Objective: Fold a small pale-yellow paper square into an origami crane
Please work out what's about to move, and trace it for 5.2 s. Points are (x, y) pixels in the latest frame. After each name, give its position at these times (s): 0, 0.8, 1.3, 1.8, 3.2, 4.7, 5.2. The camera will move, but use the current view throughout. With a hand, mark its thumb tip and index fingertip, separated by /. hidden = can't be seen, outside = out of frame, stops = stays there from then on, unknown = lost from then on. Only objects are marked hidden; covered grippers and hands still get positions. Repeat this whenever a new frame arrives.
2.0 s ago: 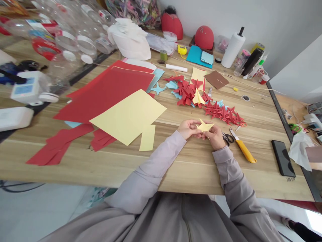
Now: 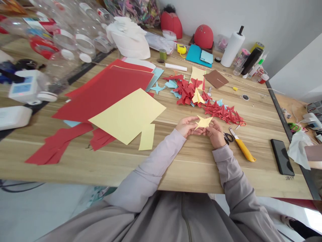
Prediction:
left hand: (200, 125)/(200, 118) (202, 125)/(199, 119) (204, 126)/(201, 127) (203, 130)/(201, 127) (202, 132)/(199, 130) (203, 129)/(198, 128) (202, 129)/(198, 128)
right hand: (207, 127)/(207, 119) (206, 126)/(205, 122) (205, 125)/(203, 126) (205, 125)/(203, 126) (202, 132)/(202, 131) (201, 132)/(200, 130) (200, 132)/(199, 131)

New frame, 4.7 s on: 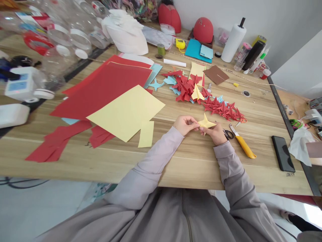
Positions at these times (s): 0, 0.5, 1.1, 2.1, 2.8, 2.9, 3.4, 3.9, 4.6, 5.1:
left hand: (202, 126)/(198, 125) (202, 126)/(197, 125) (201, 124)/(196, 124) (203, 125)/(196, 124) (201, 122)/(196, 120) (201, 120)/(197, 118) (202, 125)/(197, 119) (202, 125)/(197, 119) (203, 129)/(198, 120) (202, 127)/(200, 119)

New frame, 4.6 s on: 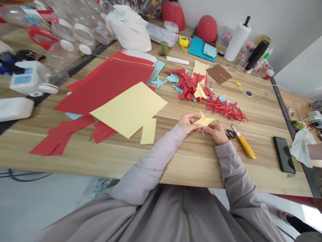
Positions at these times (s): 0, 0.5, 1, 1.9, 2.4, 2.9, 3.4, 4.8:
left hand: (205, 128)/(200, 119) (204, 126)/(202, 117) (204, 125)/(200, 116) (203, 123)/(204, 118) (198, 109)/(201, 114) (203, 123)/(201, 113) (204, 129)/(204, 125) (203, 118)/(203, 119)
right hand: (202, 128)/(202, 130) (204, 126)/(204, 129) (203, 124)/(202, 126) (208, 122)/(206, 127) (205, 124)/(207, 129) (204, 125)/(204, 126) (206, 124)/(206, 127) (205, 123)/(204, 123)

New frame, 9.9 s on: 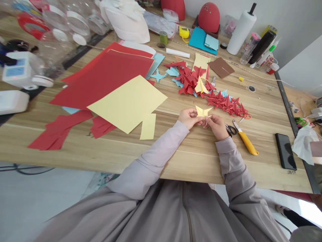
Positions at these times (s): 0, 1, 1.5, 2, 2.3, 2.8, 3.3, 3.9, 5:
left hand: (207, 118)/(202, 115) (206, 119)/(205, 115) (207, 118)/(203, 113) (208, 119)/(205, 114) (208, 118)/(204, 113) (205, 115)/(203, 108) (205, 114)/(204, 112) stops
right hand: (205, 117)/(205, 122) (207, 117)/(206, 122) (206, 116)/(206, 121) (207, 116)/(205, 122) (207, 116)/(206, 121) (211, 113)/(207, 120) (210, 115)/(210, 117) (205, 119)/(206, 116) (205, 119)/(205, 118)

